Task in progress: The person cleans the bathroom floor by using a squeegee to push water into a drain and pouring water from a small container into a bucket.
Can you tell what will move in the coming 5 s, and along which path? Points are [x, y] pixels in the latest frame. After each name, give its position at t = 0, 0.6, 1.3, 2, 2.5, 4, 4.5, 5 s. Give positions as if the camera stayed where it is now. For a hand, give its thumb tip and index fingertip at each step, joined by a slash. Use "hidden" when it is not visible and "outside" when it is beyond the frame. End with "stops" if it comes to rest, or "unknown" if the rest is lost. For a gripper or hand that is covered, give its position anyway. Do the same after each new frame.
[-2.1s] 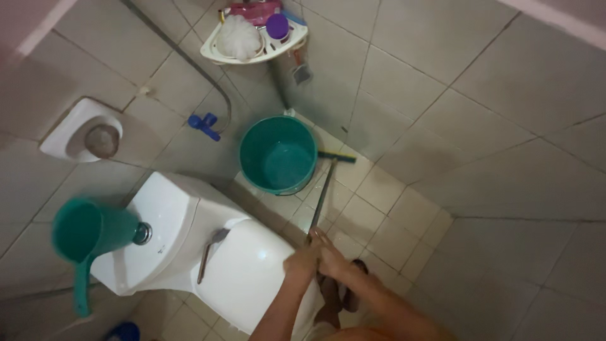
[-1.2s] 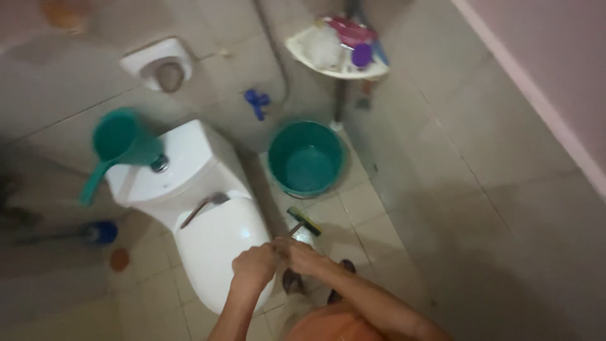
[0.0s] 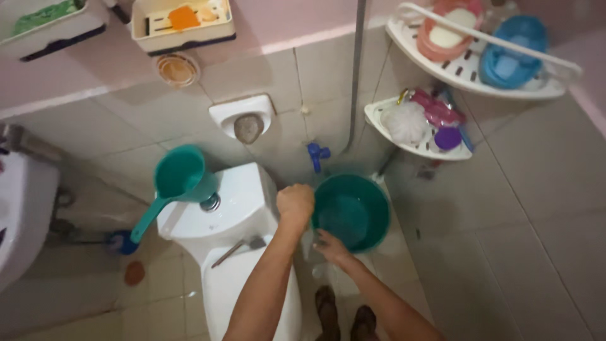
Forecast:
long-handled floor squeegee with green and yellow head: [307, 244] [318, 230] [332, 212] [363, 243] [373, 271] [390, 326] [321, 322] [305, 295]
large teal plastic bucket: [350, 213] [356, 221] [351, 223] [363, 250] [373, 265] [409, 337] [397, 320] [397, 320]
left hand: [305, 195]/[306, 199] [325, 149]/[323, 151] [369, 219]/[369, 211] [404, 266]/[416, 256] [417, 307]/[434, 300] outside outside outside
right hand: [313, 245]/[319, 229] [334, 239]/[334, 243] [321, 247]/[319, 246] [374, 272]/[375, 266] [375, 298]/[382, 289] [399, 337]/[401, 327] outside outside

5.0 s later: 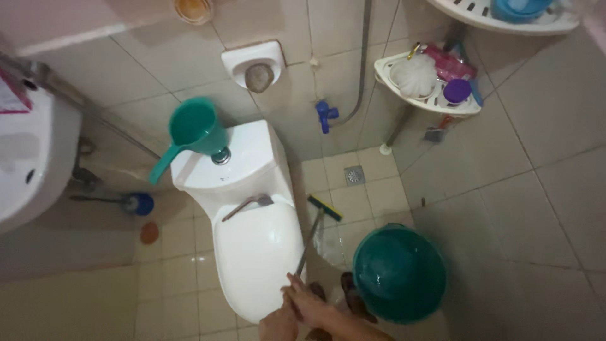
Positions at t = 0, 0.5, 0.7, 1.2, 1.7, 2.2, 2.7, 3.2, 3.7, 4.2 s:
long-handled floor squeegee with green and yellow head: [309, 242] [317, 229] [316, 230] [309, 230] [299, 221] [296, 222] [306, 214] [312, 212] stops
left hand: [290, 314]/[283, 290] [325, 293]/[306, 274] [325, 294]/[317, 282] [316, 286]/[308, 282] [306, 274]/[295, 262] [306, 262]/[301, 260] [324, 257]/[318, 256] [326, 261]/[324, 260] [328, 255]/[325, 249] [325, 263]/[319, 252]
right hand: [294, 308]/[284, 289] [325, 296]/[309, 273] [324, 291]/[312, 275] [325, 292]/[308, 270] [340, 283]/[315, 259] [316, 286]/[304, 256] [327, 268]/[308, 247] [321, 275]/[315, 249] [323, 269]/[319, 243] [324, 263]/[311, 245]

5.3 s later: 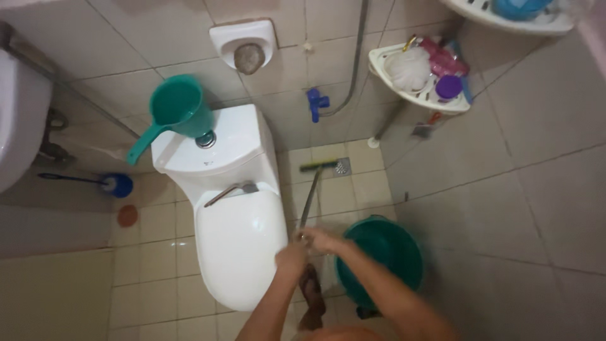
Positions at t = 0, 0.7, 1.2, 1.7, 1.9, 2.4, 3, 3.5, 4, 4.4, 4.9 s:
long-handled floor squeegee with green and yellow head: [309, 203] [315, 232] [302, 240] [292, 248] [292, 238] [297, 244] [301, 246] [301, 241] [311, 224] [314, 218] [322, 220]
left hand: [301, 253]/[302, 250] [307, 293]/[300, 284] [297, 305]/[287, 289] [298, 319]/[283, 306] [299, 304]/[287, 297] [289, 312]/[278, 301] [285, 319]/[276, 301] [288, 306]/[276, 289] [304, 285]/[293, 265] [310, 281]/[303, 261] [309, 274]/[304, 261]
right hand: [307, 252]/[293, 238] [319, 300]/[295, 280] [310, 315]/[287, 292] [306, 324]/[282, 307] [299, 305]/[271, 293] [296, 319]/[277, 297] [294, 324]/[272, 300] [294, 313]/[270, 287] [312, 281]/[289, 260] [323, 273]/[297, 252] [310, 281]/[298, 247]

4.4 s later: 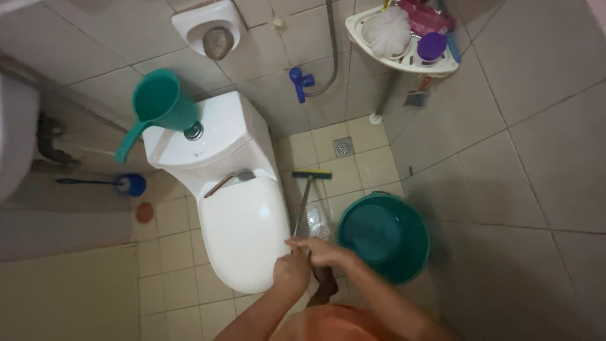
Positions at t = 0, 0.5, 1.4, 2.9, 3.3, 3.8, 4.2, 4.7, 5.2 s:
long-handled floor squeegee with green and yellow head: [302, 207] [307, 208] [306, 177] [367, 164] [360, 181] [348, 199] [344, 203] [361, 196] [367, 188]
left hand: [302, 270]/[294, 251] [298, 263]/[294, 250] [315, 225]/[310, 220] [350, 210]/[348, 202] [327, 231]/[334, 214] [301, 262]/[313, 236] [293, 260]/[303, 237] [322, 248]/[326, 236] [334, 241]/[339, 217]
right hand: [314, 261]/[287, 242] [297, 269]/[283, 237] [304, 241]/[301, 214] [360, 216]/[354, 188] [338, 229]/[337, 203] [319, 252]/[317, 225] [310, 257]/[311, 231] [333, 249]/[327, 227] [338, 235]/[332, 219]

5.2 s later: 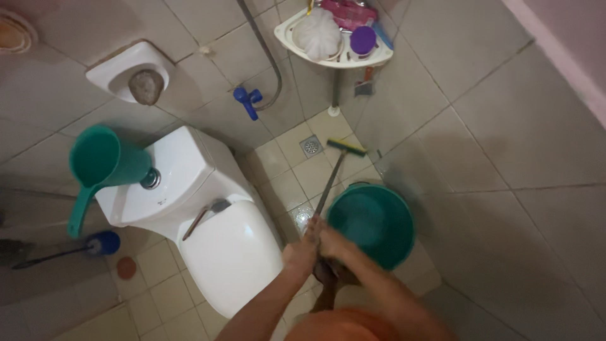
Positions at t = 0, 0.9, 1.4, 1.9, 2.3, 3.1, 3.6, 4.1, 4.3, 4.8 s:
long-handled floor squeegee with green and yellow head: [328, 189] [319, 184] [308, 206] [282, 215] [257, 237] [239, 242] [248, 221] [265, 215] [266, 241] [265, 242]
left hand: [309, 253]/[308, 227] [287, 248]/[292, 222] [262, 267]/[275, 242] [243, 271]/[249, 258] [224, 299]/[233, 269] [234, 321]/[228, 294] [263, 279]/[256, 265] [286, 268]/[279, 260] [297, 327]/[277, 293] [296, 321]/[272, 291]
right hand: [313, 244]/[303, 230] [309, 245]/[297, 219] [294, 266]/[280, 235] [266, 275]/[255, 244] [250, 293]/[239, 266] [243, 310]/[230, 279] [269, 285]/[258, 260] [295, 274]/[275, 249] [291, 306]/[268, 290] [298, 302]/[270, 283]

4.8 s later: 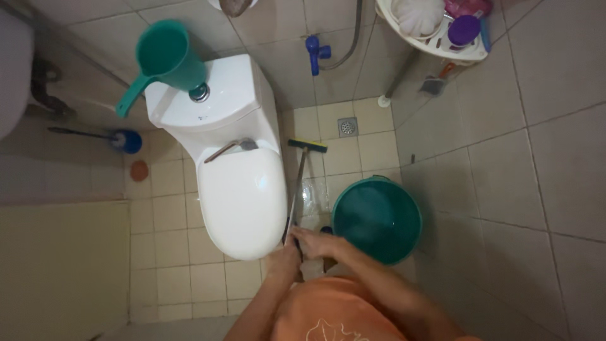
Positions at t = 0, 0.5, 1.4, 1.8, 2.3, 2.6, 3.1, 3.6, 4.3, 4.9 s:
long-handled floor squeegee with green and yellow head: [296, 189] [292, 178] [298, 154] [278, 167] [272, 187] [293, 192] [266, 236] [293, 198] [291, 277] [348, 314]
left hand: [298, 269]/[286, 234] [293, 234]/[284, 218] [296, 205]/[291, 199] [273, 213]/[269, 205] [254, 235]/[255, 218] [272, 241]/[272, 233] [242, 300]/[239, 270] [268, 253]/[268, 232] [240, 268]/[248, 264] [273, 317]/[287, 307]
right hand: [305, 254]/[287, 228] [298, 251]/[290, 216] [290, 226]/[293, 212] [276, 234]/[278, 202] [265, 244]/[268, 211] [266, 253]/[276, 218] [264, 295]/[247, 273] [280, 252]/[269, 229] [250, 264]/[257, 264] [286, 303]/[298, 294]

